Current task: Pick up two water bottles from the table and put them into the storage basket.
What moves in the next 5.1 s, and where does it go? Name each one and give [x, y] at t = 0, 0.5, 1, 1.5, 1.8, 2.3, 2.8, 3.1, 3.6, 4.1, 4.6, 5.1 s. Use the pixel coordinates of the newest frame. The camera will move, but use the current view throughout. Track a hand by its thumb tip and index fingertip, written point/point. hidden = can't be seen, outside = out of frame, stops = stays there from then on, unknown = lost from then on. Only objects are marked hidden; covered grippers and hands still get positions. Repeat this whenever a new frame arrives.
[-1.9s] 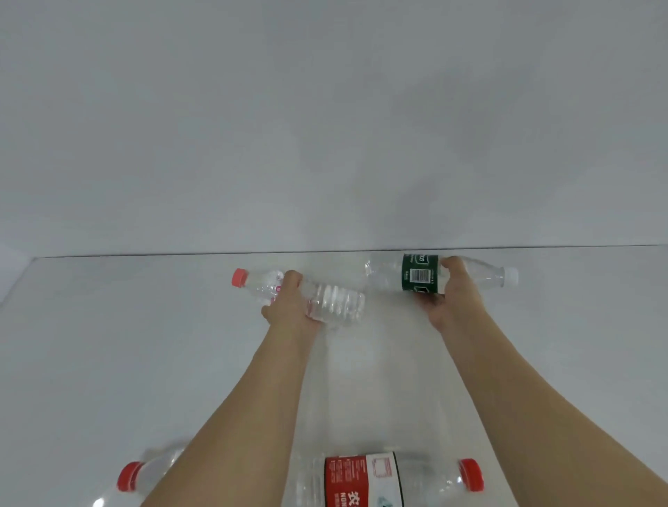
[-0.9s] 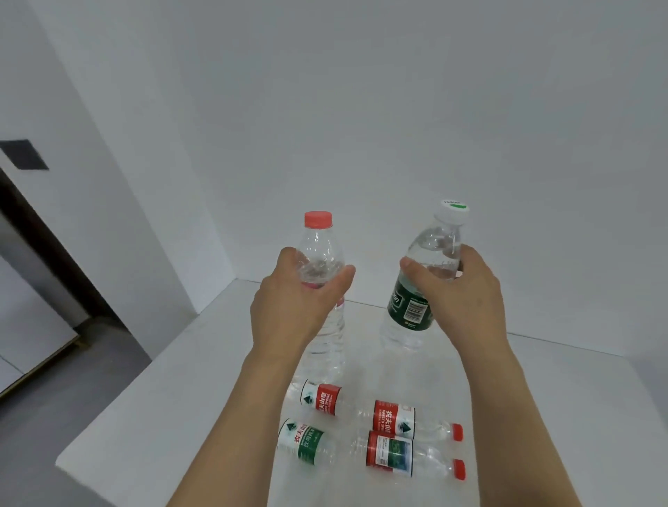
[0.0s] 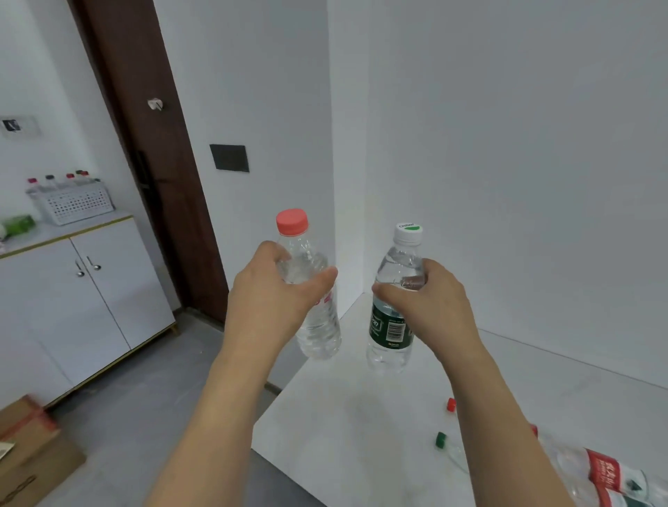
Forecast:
clear water bottle with pink cap: [311, 287] [206, 234] [107, 217] [41, 198] [51, 184] [27, 175] outside [16, 161] [42, 189] [49, 201] stops
white-capped water bottle with dark green label: [397, 301] [231, 217] [100, 194] [28, 176] [50, 168] [41, 160] [19, 147] [35, 152] [52, 181] [53, 184] [54, 186] [45, 180]
left hand: [332, 266]/[292, 257] [215, 215]/[194, 214] [106, 201]/[95, 200] [37, 183]/[23, 182] [50, 172]/[36, 168] [26, 163]/[16, 162] outside [16, 154]/[7, 150] [41, 179]/[35, 175] [50, 192]/[39, 185] stops
right hand: [380, 285]/[397, 278] [247, 222]/[265, 218] [136, 205]/[148, 196] [65, 186]/[80, 180] [72, 173]/[84, 169] [53, 164]/[64, 161] [28, 149]/[42, 142] [35, 152]/[47, 145] [46, 183]/[52, 175] [52, 186]/[54, 178] [52, 187]/[54, 179] [50, 183]/[50, 172]

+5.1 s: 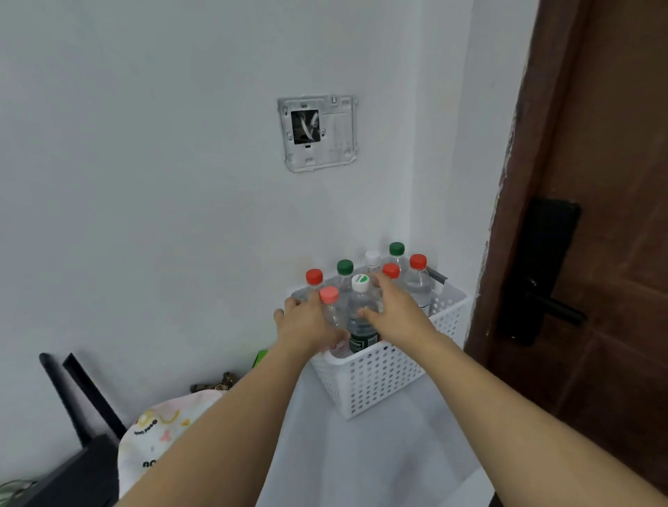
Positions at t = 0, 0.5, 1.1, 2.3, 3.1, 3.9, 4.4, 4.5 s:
white-capped water bottle with dark green label: [362, 320] [367, 324] [372, 329] stops
left hand: [347, 331]/[322, 299] [419, 299]/[414, 261] unknown
right hand: [357, 310]/[361, 274] [505, 353]/[544, 292] unknown

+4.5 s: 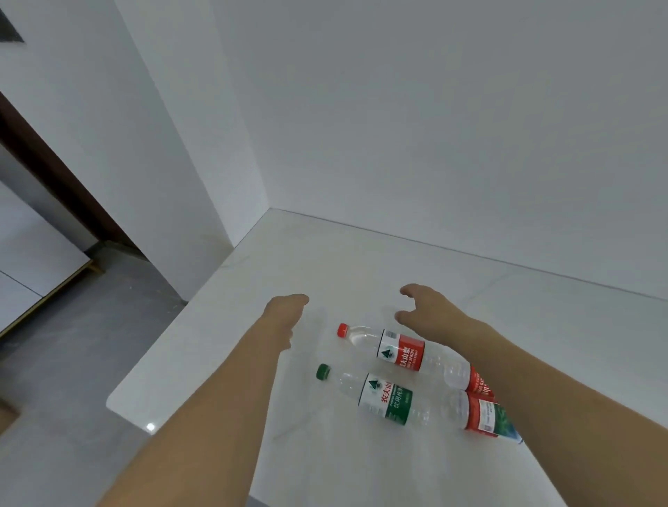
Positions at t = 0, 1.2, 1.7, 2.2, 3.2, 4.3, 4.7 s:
green-capped water bottle with green and white label: [376, 394] [276, 262] outside outside outside outside outside
red-capped water bottle with red and white label: [394, 348] [355, 246] [169, 28] outside outside outside outside
left hand: [311, 300]/[297, 305] [292, 213]/[273, 216] outside outside outside outside outside
right hand: [397, 312]/[401, 286] [347, 203]/[352, 190] outside outside outside outside outside

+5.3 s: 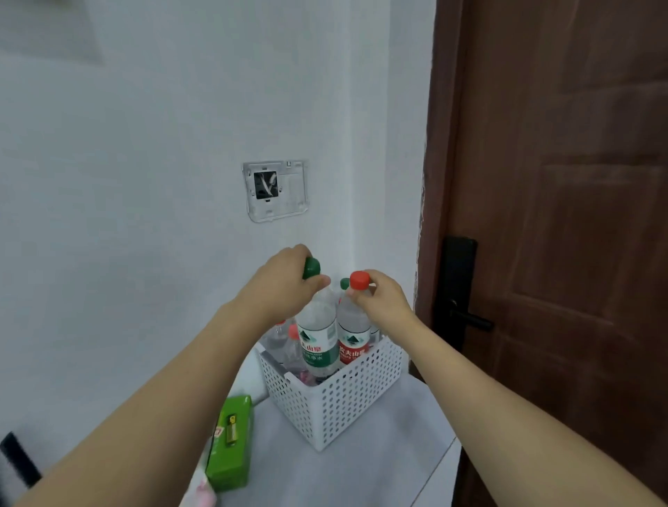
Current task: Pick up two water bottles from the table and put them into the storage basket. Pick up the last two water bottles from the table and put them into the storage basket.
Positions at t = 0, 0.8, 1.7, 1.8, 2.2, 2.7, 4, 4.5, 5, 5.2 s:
green-capped water bottle with green and white label: [317, 324] [313, 367] [340, 385] [340, 385] hidden hidden hidden hidden hidden hidden
red-capped water bottle with red and white label: [355, 324] [335, 351] [366, 364] [366, 364] hidden hidden hidden hidden hidden hidden
left hand: [328, 273]/[310, 269] [325, 360]/[318, 350] [591, 336]/[575, 305] outside outside unknown
right hand: [347, 288]/[349, 278] [328, 342]/[332, 337] outside outside unknown

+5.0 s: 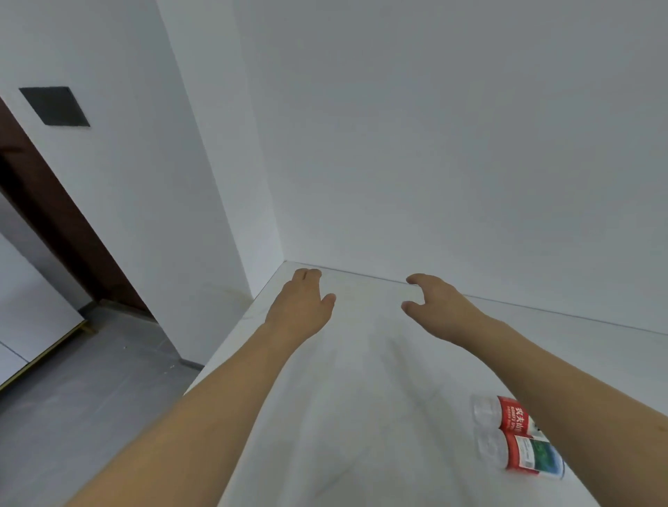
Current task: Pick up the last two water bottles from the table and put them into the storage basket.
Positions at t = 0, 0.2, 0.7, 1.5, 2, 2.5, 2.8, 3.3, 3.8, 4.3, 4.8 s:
red-capped water bottle with red and white label: [519, 417] [519, 417] [519, 417] [518, 410] [528, 353] [566, 290] [461, 294] [296, 312] [23, 287] outside outside
red-capped water bottle with landscape picture label: [538, 456] [538, 456] [538, 456] [546, 454] [603, 411] outside [616, 332] [451, 346] [122, 327] outside outside
left hand: [330, 290]/[315, 269] [379, 309]/[359, 293] [497, 376]/[474, 357] [541, 425]/[530, 390] [564, 360]/[529, 335] [631, 293]/[558, 248] [527, 285]/[448, 238] [335, 297]/[280, 252] [24, 257]/outside outside outside
right hand: [405, 299]/[408, 273] [462, 320]/[461, 298] [560, 388]/[555, 368] [580, 449]/[593, 460] [591, 375]/[603, 376] outside [612, 253]/[621, 245] [439, 253]/[450, 244] [105, 223]/[132, 220] outside outside

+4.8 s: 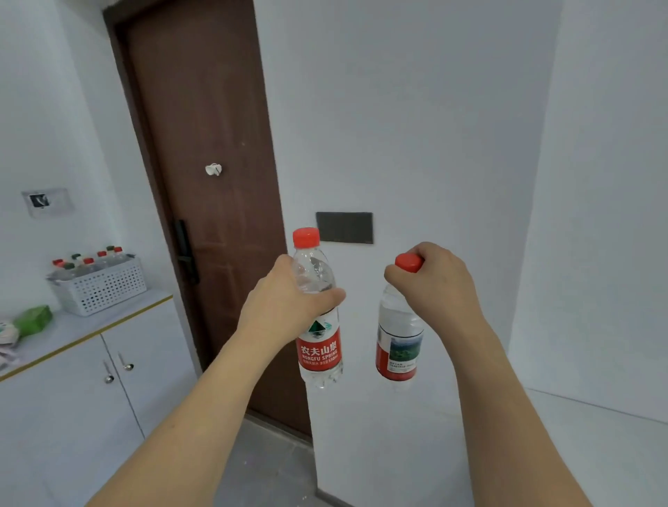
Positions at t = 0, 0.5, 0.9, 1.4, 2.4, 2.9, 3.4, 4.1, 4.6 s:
red-capped water bottle with red and white label: [316, 310] [148, 269] [94, 250] [102, 221] [88, 232] [101, 249] [102, 254] [107, 263] [109, 263]
red-capped water bottle with landscape picture label: [401, 324] [210, 285] [143, 261] [144, 230] [112, 231] [119, 244] [122, 252] [124, 259] [123, 259]
left hand: [342, 290]/[312, 276] [164, 257]/[153, 243] [106, 239]/[91, 226] [113, 214]/[96, 206] [95, 228]/[87, 223] [108, 245]/[103, 239] [110, 253]/[108, 247] [109, 256]/[108, 255] [109, 257]/[108, 256]
right hand: [393, 268]/[403, 269] [208, 240]/[217, 237] [141, 226]/[150, 223] [140, 210]/[146, 208] [107, 220]/[112, 217] [112, 232]/[117, 229] [114, 241]/[120, 239] [120, 247]/[123, 254] [120, 247]/[119, 253]

